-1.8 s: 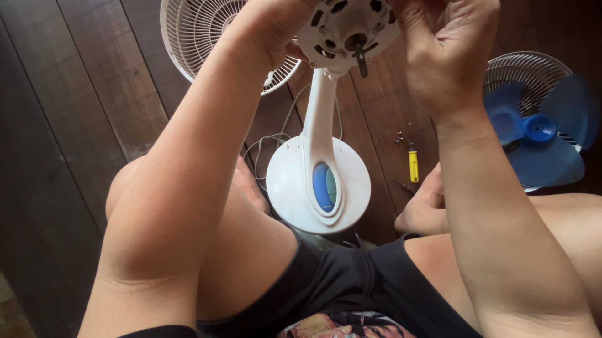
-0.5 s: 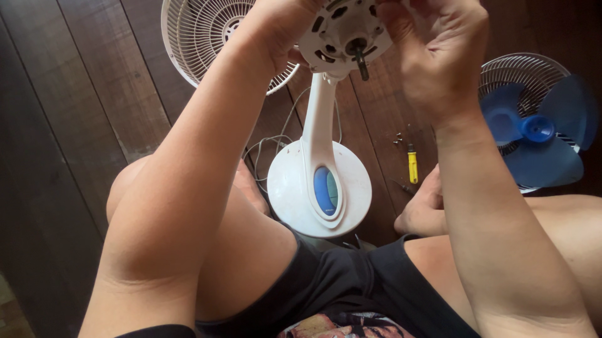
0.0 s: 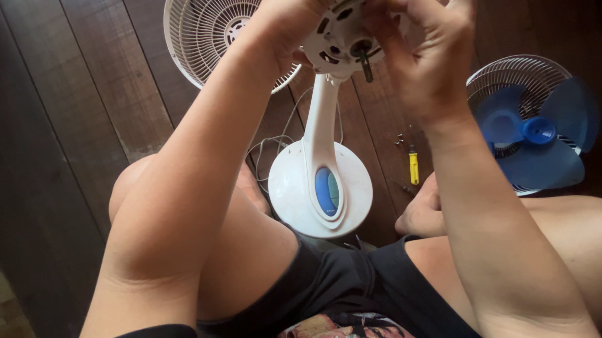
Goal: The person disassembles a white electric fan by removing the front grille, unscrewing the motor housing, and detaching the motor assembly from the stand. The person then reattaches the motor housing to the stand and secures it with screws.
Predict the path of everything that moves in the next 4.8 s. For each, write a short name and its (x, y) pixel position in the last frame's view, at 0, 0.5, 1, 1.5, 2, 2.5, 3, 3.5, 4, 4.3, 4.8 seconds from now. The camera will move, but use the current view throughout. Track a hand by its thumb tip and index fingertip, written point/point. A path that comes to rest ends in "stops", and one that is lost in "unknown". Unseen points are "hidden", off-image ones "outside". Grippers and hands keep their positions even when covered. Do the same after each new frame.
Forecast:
left hand: outside/(346, 13) outside/(345, 11) outside/(345, 12) outside/(346, 14) outside/(350, 11) outside/(345, 14) outside/(344, 12) outside/(346, 13) outside/(348, 10) outside/(351, 10) (354, 28)/(354, 15)
right hand: (373, 18)/(370, 14) (387, 22)/(372, 15) (378, 22)/(376, 16) (376, 18)/(379, 10) (378, 10)/(382, 2) (373, 11)/outside (375, 12)/outside (374, 15)/(380, 12) (371, 17)/(379, 10) (373, 12)/(380, 5) (376, 9)/(386, 3)

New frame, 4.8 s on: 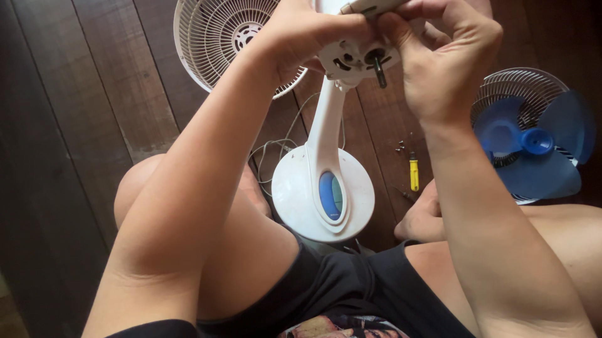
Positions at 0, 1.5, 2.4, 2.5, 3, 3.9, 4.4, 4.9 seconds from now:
white fan motor housing on its stand: (360, 39) (359, 28) (353, 25) (352, 22) (351, 28) stops
yellow-handled screwdriver: (414, 166) (410, 162) (393, 177) (393, 168) (486, 55) (406, 98) (404, 94) (401, 93)
left hand: (362, 34)/(361, 22) (357, 32)/outside (351, 37)/outside (351, 37)/outside (352, 42)/outside (354, 42)/outside (355, 39)/outside (355, 37)/outside
right hand: (385, 17)/(395, 12) (406, 167)/(418, 163) (388, 183)/(394, 178) (386, 176)/(394, 167) (466, 77)/(491, 41) (399, 107)/(411, 87) (397, 113)/(410, 82) (396, 110)/(419, 90)

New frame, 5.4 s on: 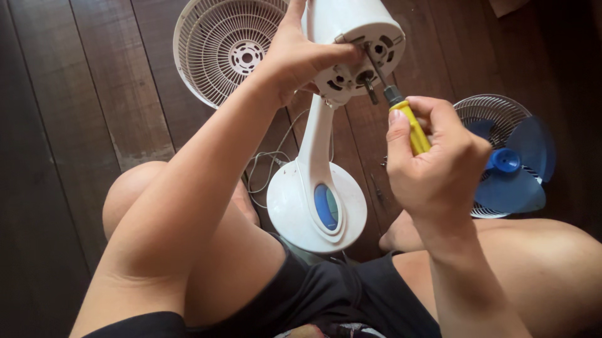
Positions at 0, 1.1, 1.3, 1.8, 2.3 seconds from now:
right hand: (396, 109)/(407, 104) (404, 113)/(404, 109) (400, 109)/(403, 105) (398, 110)/(406, 106) (409, 111)/(415, 101)

